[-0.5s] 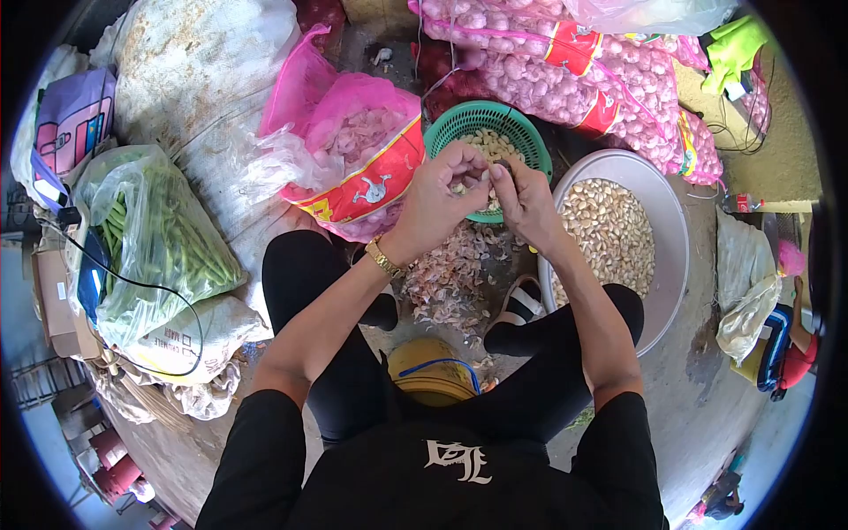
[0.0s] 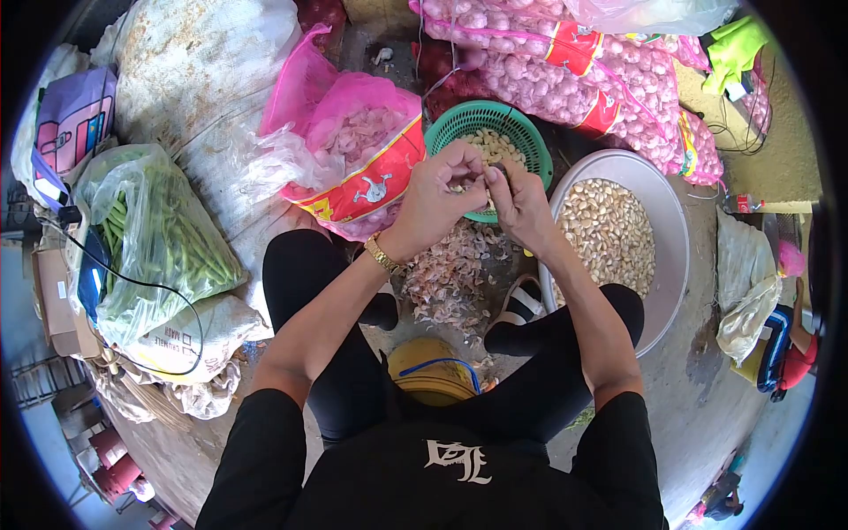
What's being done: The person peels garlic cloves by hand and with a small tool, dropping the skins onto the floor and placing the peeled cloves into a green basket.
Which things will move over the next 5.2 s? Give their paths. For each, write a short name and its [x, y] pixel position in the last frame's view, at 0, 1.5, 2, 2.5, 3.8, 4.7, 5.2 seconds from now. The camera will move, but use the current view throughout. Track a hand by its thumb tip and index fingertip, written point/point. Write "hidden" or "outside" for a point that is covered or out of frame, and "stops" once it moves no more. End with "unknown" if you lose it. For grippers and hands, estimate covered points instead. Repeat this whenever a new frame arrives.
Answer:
garlic clove: [480, 174] [469, 150] [482, 162] [485, 171] [481, 157] [488, 166] [482, 166]
small yellow-green knife: [514, 215] [518, 203] [532, 197] [534, 204] [532, 192] [521, 193] [516, 199]
left hand: [484, 184]/[478, 172] [460, 150]/[470, 139] [475, 169]/[480, 136] [467, 155]/[477, 147] [473, 160]/[479, 148] [477, 166]/[470, 142] [474, 171]/[467, 146]
right hand: [487, 172]/[492, 186] [487, 208]/[501, 197] [489, 167]/[495, 153] [492, 171]/[488, 168] [490, 164]/[495, 164] [488, 166]/[497, 174] [484, 167]/[488, 179]

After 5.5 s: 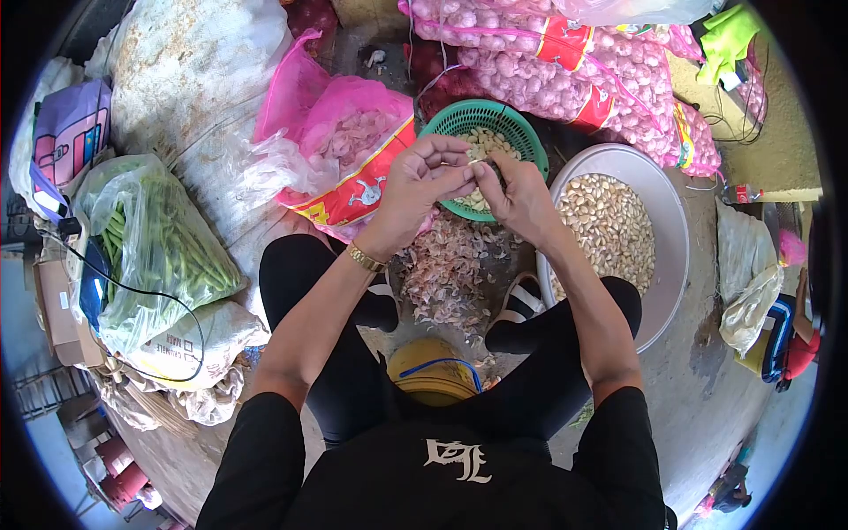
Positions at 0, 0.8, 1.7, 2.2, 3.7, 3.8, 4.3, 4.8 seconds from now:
garlic clove: [474, 160] [460, 152] [457, 150] [476, 163] [476, 164] [476, 161] [471, 158] [450, 134]
small yellow-green knife: [509, 196] [517, 195] [522, 208] [527, 194] [517, 184] [516, 184] [518, 180] [514, 203]
left hand: [466, 169]/[465, 149] [445, 154]/[451, 147] [447, 156]/[451, 137] [466, 169]/[464, 146] [468, 165]/[472, 148] [468, 166]/[474, 147] [465, 160]/[471, 143] [444, 137]/[449, 125]
right hand: [476, 170]/[487, 177] [482, 181]/[495, 183] [469, 227]/[495, 214] [476, 180]/[482, 168] [483, 163]/[482, 162] [483, 163]/[483, 163] [486, 163]/[484, 164] [478, 211]/[483, 202]

